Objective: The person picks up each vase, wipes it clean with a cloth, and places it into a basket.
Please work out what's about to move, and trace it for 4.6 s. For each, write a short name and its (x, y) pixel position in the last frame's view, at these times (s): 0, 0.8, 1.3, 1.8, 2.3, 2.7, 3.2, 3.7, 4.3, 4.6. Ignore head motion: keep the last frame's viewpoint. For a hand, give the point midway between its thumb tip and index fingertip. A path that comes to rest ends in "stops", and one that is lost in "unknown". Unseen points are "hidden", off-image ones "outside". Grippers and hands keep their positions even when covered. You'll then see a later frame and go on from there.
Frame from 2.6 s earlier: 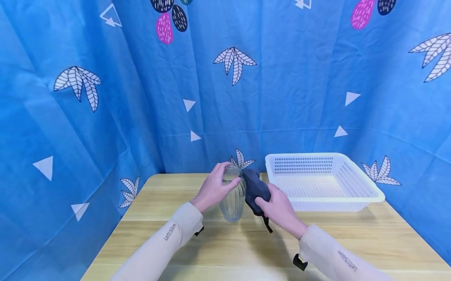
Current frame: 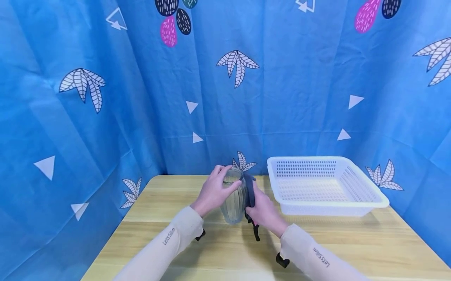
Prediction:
dark gray and pink cloth: (250, 197) (252, 189) (251, 202) (251, 206) (252, 189) (250, 206) (251, 202) (249, 188) (249, 208) (250, 198)
right hand: (245, 194) (250, 184) (248, 197) (250, 200) (250, 184) (247, 202) (249, 198) (247, 185) (248, 206) (249, 192)

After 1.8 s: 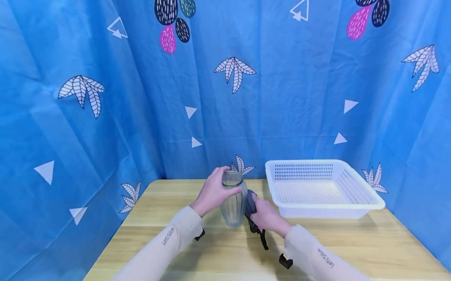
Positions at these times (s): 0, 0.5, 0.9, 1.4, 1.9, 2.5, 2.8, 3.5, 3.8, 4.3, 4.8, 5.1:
dark gray and pink cloth: (251, 209) (251, 192) (250, 210) (251, 205) (248, 191) (248, 211) (249, 201) (248, 210) (248, 212) (250, 198) (248, 201) (247, 213)
right hand: (249, 204) (249, 187) (247, 205) (248, 201) (246, 188) (248, 209) (248, 196) (245, 206) (247, 209) (248, 192) (246, 197) (247, 211)

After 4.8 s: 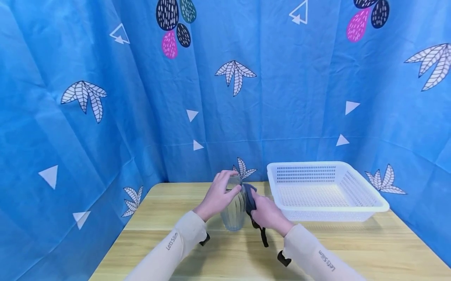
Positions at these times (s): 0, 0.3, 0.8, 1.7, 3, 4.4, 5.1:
dark gray and pink cloth: (250, 204) (250, 216) (251, 203) (248, 216) (250, 205) (248, 198) (250, 214)
right hand: (248, 200) (249, 213) (250, 197) (247, 215) (246, 201) (247, 197) (248, 211)

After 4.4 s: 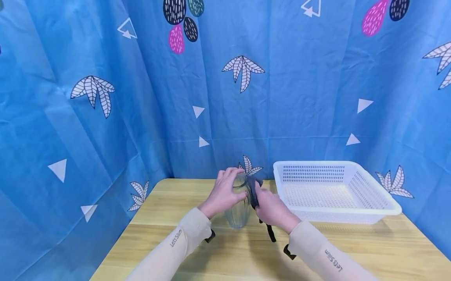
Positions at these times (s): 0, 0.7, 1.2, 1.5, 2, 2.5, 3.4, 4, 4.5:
dark gray and pink cloth: (254, 197) (255, 212) (254, 192) (254, 200) (253, 213) (255, 196) (253, 213) (257, 192) (255, 201)
right hand: (253, 195) (253, 209) (252, 187) (251, 196) (251, 211) (253, 191) (250, 212) (254, 187) (253, 198)

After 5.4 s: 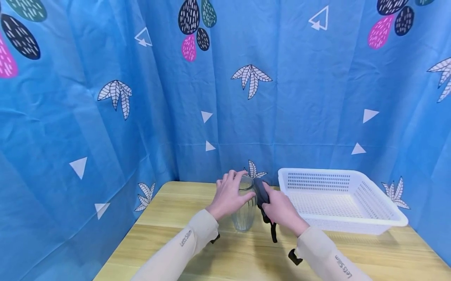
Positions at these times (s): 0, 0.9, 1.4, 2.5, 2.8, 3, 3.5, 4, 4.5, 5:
dark gray and pink cloth: (261, 197) (259, 213) (261, 215) (262, 198) (262, 202) (262, 212) (265, 208) (264, 197) (263, 218) (264, 191)
right hand: (260, 192) (255, 208) (258, 209) (260, 192) (259, 198) (259, 208) (261, 204) (263, 193) (261, 214) (262, 186)

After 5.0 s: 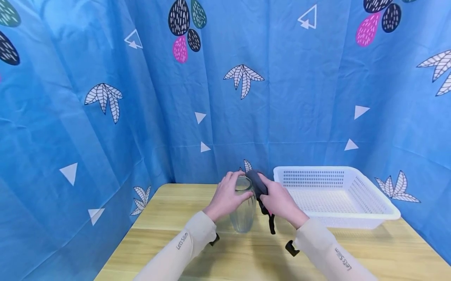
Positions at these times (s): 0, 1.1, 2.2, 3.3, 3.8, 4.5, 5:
dark gray and pink cloth: (259, 190) (259, 209) (257, 216) (257, 204) (256, 216) (256, 194) (256, 220)
right hand: (257, 185) (255, 207) (255, 215) (252, 200) (252, 215) (254, 188) (252, 215)

